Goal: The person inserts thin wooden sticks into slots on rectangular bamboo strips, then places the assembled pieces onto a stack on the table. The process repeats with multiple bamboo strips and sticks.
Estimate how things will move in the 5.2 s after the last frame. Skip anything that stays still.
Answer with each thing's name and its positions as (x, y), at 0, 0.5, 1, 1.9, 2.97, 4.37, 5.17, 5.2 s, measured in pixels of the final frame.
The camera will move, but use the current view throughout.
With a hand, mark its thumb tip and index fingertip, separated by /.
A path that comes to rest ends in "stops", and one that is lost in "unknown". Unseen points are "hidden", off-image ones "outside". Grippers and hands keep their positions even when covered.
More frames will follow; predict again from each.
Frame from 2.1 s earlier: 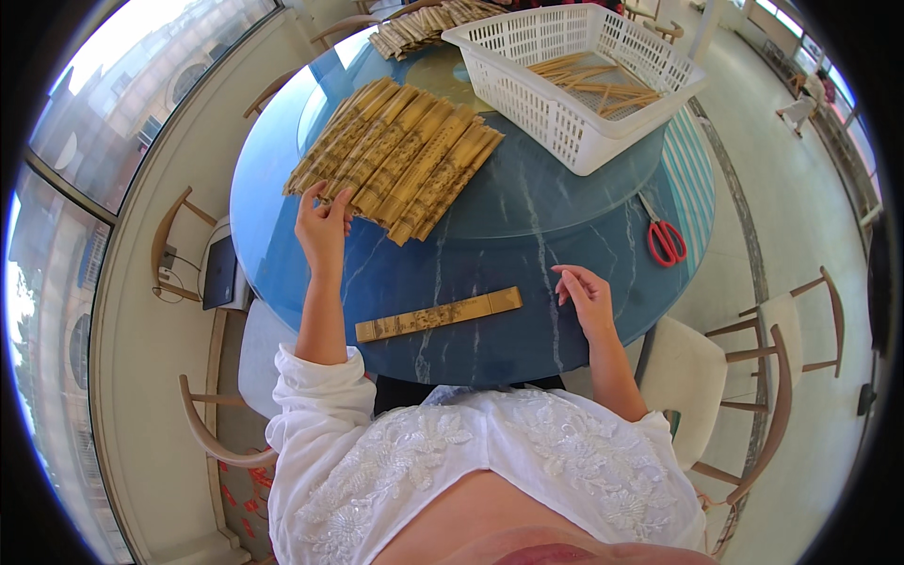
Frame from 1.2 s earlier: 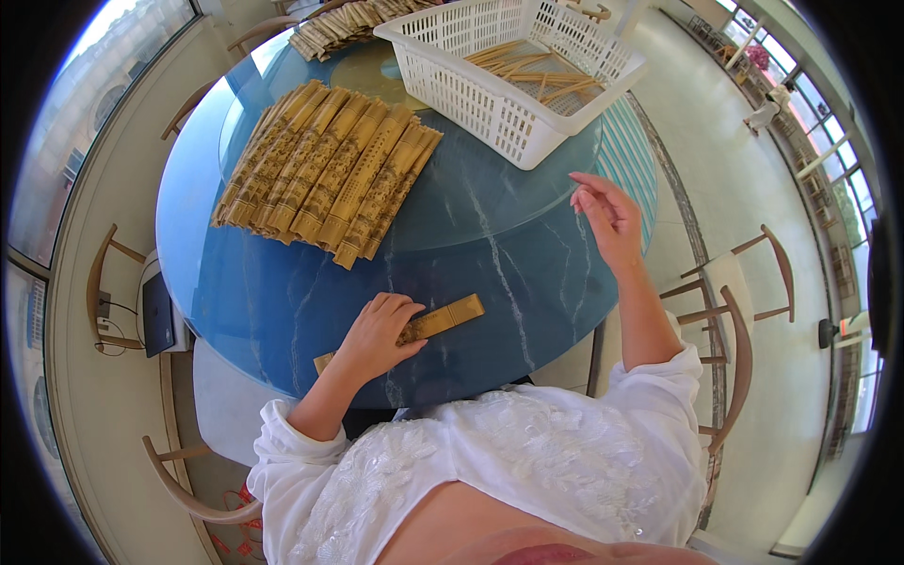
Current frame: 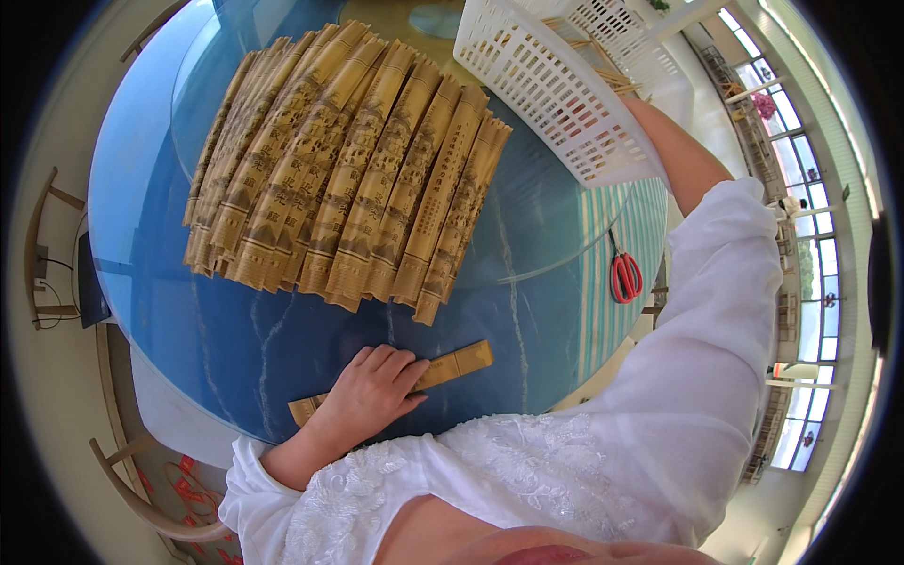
right hand: (583, 123)/(579, 130) (570, 103)/(565, 109) (562, 96)/(556, 101) (550, 74)/(542, 78) (523, 32)/(510, 34) (523, 31)/(522, 25) outside outside

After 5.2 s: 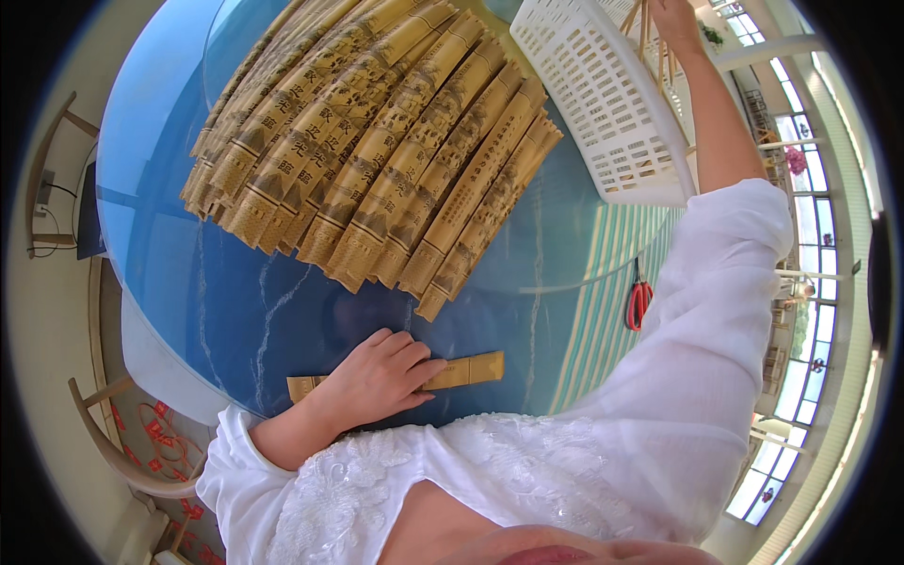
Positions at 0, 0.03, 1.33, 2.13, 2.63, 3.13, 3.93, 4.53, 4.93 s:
bunch of wooden chopsticks: (654, 40) (662, 38) (556, 213) (568, 221) (579, 247) stops
wooden chopstick: hidden hidden hidden (552, 212) (583, 274) (572, 381) (614, 394) (564, 361) (560, 358)
left hand: (427, 399)/(442, 364) (428, 398)/(442, 364) (424, 382)/(431, 357) (406, 390)/(411, 366) (433, 402)/(440, 382) (465, 391)/(471, 378) stops
right hand: outside outside (615, 192)/(618, 189) (653, 213)/(640, 188) (666, 245)/(664, 232) (648, 343)/(639, 346) (683, 365)/(667, 365) (658, 367)/(641, 365) (645, 363)/(630, 362)

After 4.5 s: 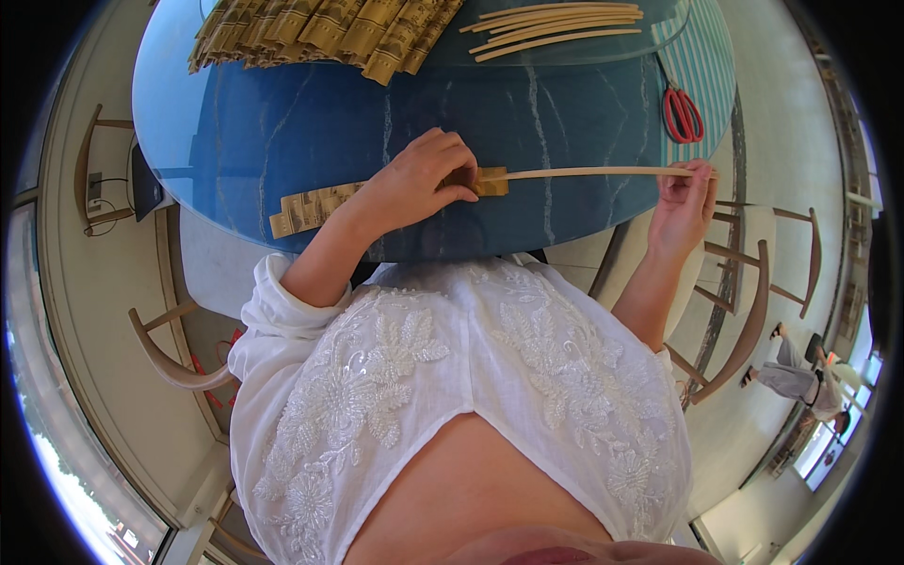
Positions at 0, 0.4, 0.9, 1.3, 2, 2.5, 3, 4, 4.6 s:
printed tan chopstick sleeve: (381, 192) (383, 192) (374, 190) (374, 186) (363, 196) (346, 198) (337, 198) (339, 194) (345, 199)
wooden chopstick: (593, 171) (588, 169) (538, 165) (518, 162) (495, 181) (474, 183) hidden hidden hidden
wooden chopstick: hidden hidden hidden hidden hidden (554, 39) (560, 40) (592, 135) (506, 154)
left hand: (472, 197)/(467, 179) (472, 194)/(467, 177) (466, 175)/(458, 163) (433, 162)/(429, 157) (422, 175)/(418, 169) (411, 181)/(406, 177) (388, 170)/(386, 166) (394, 164)/(390, 160) (401, 168)/(396, 163)
right hand: (710, 169)/(688, 168) (690, 161)/(672, 163) (589, 156)/(571, 156) (564, 157)/(545, 155) (507, 178)/(502, 174) (470, 191)/(461, 182) (561, 50)/(550, 32) (670, 138)/(666, 127) (549, 145)/(538, 141)

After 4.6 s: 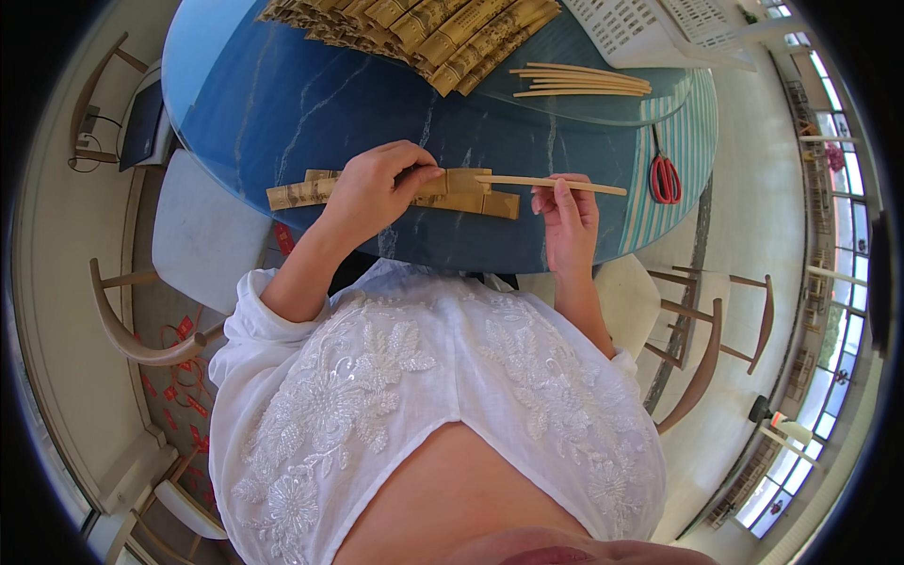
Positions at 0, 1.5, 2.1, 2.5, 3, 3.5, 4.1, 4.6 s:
printed tan chopstick sleeve: (379, 185) (388, 193) (440, 186) (455, 63) (469, 3) (474, 11) hidden hidden
printed tan chopstick sleeve: (420, 195) (420, 195) (420, 195) (420, 195) (420, 195) (420, 195) (411, 196) (394, 191)
wooden chopstick: (530, 181) (495, 198) hidden hidden hidden hidden hidden hidden
left hand: (432, 172)/(428, 167) (449, 185)/(448, 181) (324, 197)/(326, 200) (309, 136)/(324, 141) (394, 55)/(404, 59) (410, 79)/(404, 96) (410, 205)/(414, 184) (377, 183)/(379, 177)
right hand: (562, 183)/(552, 177) (503, 196)/(488, 191) (574, 190)/(559, 182) (592, 173)/(572, 165) (572, 176)/(556, 173) (575, 159)/(564, 151) (591, 98)/(584, 85) (591, 97)/(582, 81)

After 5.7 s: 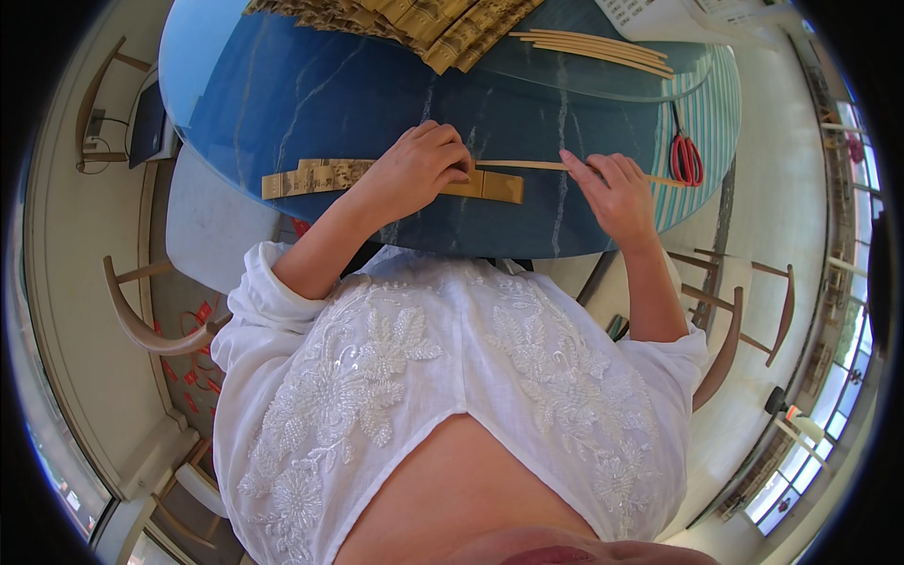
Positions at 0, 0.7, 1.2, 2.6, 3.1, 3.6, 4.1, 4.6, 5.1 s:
printed tan chopstick sleeve: (379, 177) (385, 184) (386, 178) (400, 180) (387, 172) (389, 167) (397, 168) (401, 173) (404, 170)
wooden chopstick: (582, 168) (554, 180) (540, 182) (501, 198) hidden hidden hidden hidden hidden
wooden chopstick: hidden hidden hidden (607, 59) (606, 63) (602, 122) (594, 175) (578, 185) (596, 199)
left hand: (462, 176)/(463, 168) (471, 178)/(468, 169) (449, 173)/(443, 169) (459, 188)/(453, 182) (447, 170)/(440, 165) (451, 160)/(443, 156) (459, 161)/(454, 155) (449, 163)/(445, 160) (434, 155)/(425, 156)
right hand: (583, 181)/(563, 153) (554, 193)/(531, 170) (519, 193)/(515, 172) (511, 205)/(505, 198) (621, 74)/(619, 62) (624, 134)/(613, 115) (616, 191)/(598, 166) (569, 191)/(567, 164) (632, 195)/(611, 185)

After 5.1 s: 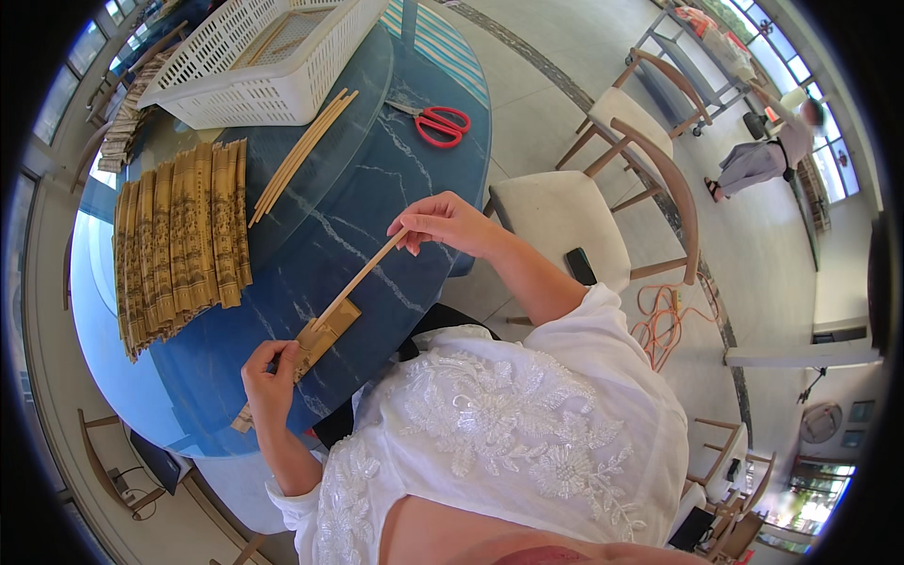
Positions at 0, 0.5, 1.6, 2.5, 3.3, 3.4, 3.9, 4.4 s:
printed tan chopstick sleeve: (287, 369) (291, 367) (292, 363) (330, 325) (327, 314) (325, 309) (315, 304) (136, 281)
wooden chopstick: (362, 275) (344, 309) (336, 321) hidden hidden hidden hidden hidden
left hand: (291, 343)/(290, 348) (302, 341)/(300, 344) (315, 338)/(312, 338) (272, 392)/(273, 389) (278, 382)/(283, 377) (279, 383)/(284, 376) (261, 387)/(266, 380) (142, 358)/(148, 350)
right hand: (402, 222)/(389, 233) (359, 291)/(353, 305) (344, 323)/(332, 327) (386, 253)/(373, 260) (384, 227)/(370, 231) (382, 220)/(368, 224) (396, 193)/(378, 197) (380, 222)/(369, 221)

